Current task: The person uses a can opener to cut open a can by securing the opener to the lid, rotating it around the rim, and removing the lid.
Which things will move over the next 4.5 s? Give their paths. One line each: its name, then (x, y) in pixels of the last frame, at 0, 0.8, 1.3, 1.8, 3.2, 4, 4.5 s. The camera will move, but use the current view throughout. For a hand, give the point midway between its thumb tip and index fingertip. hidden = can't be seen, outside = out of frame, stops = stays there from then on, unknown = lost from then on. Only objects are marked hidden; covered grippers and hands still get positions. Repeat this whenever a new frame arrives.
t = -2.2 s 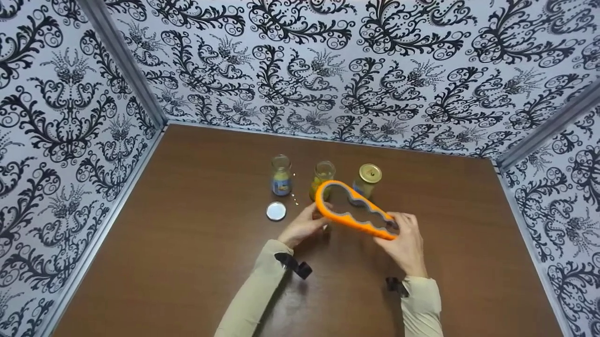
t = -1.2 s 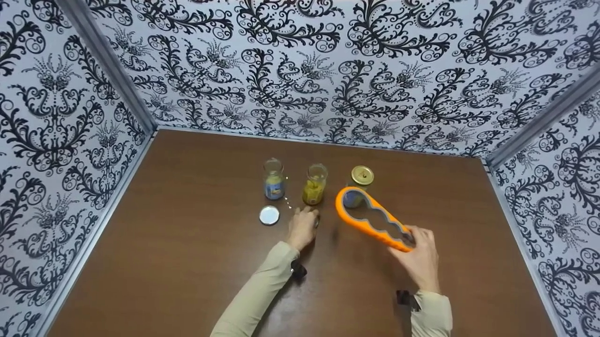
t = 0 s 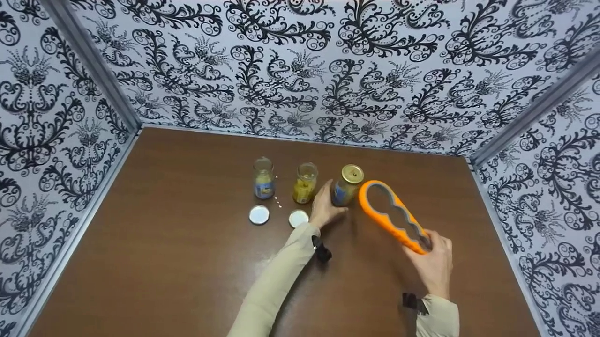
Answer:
orange and gray jar opener: (394, 216) (396, 213) (376, 201) (351, 205) (352, 212) (377, 201) (381, 204)
glass jar with blue label: (345, 190) (345, 190) (344, 213) (341, 220) (344, 231) (343, 206) (343, 197)
gold jar lid with white inside: (352, 174) (350, 180) (350, 202) (349, 208) (354, 214) (378, 203) (383, 206)
left hand: (342, 197) (350, 200) (349, 219) (346, 226) (350, 235) (349, 214) (347, 206)
right hand: (414, 243) (413, 240) (402, 224) (381, 221) (383, 224) (400, 224) (402, 229)

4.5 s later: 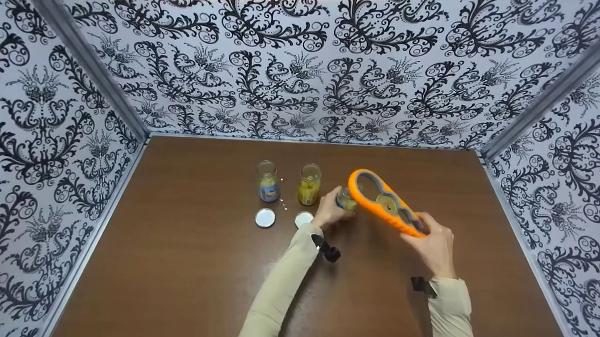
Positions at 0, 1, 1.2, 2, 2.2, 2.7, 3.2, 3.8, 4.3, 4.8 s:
orange and gray jar opener: (386, 203) (399, 209) (395, 211) (374, 218) (363, 220) (352, 222) (353, 224) (369, 220) (386, 217) (392, 219)
gold jar lid with white inside: (387, 205) (400, 210) (395, 212) (374, 219) (363, 222) (353, 224) (352, 225) (344, 230) (349, 221) (356, 228)
left hand: (353, 206) (346, 195) (345, 199) (346, 212) (349, 213) (348, 216) (347, 219) (352, 223) (356, 222) (360, 230)
right hand: (409, 228) (416, 235) (414, 237) (396, 240) (386, 240) (375, 239) (377, 240) (395, 239) (411, 240) (417, 242)

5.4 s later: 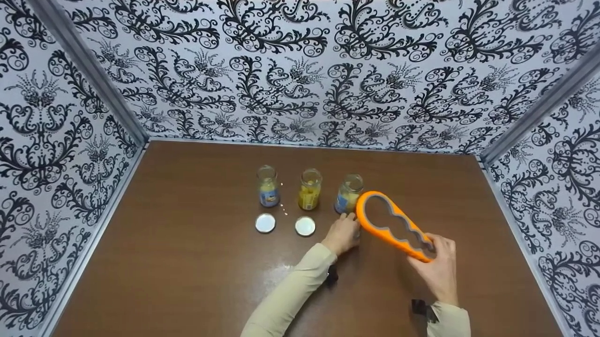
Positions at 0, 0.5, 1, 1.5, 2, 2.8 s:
orange and gray jar opener: (395, 227) (402, 226) (410, 227) (415, 232) (398, 249) (352, 261)
left hand: (360, 236) (360, 234) (356, 232) (343, 227) (325, 219) (301, 224)
right hand: (418, 250) (425, 251) (433, 253) (440, 257) (424, 269) (377, 272)

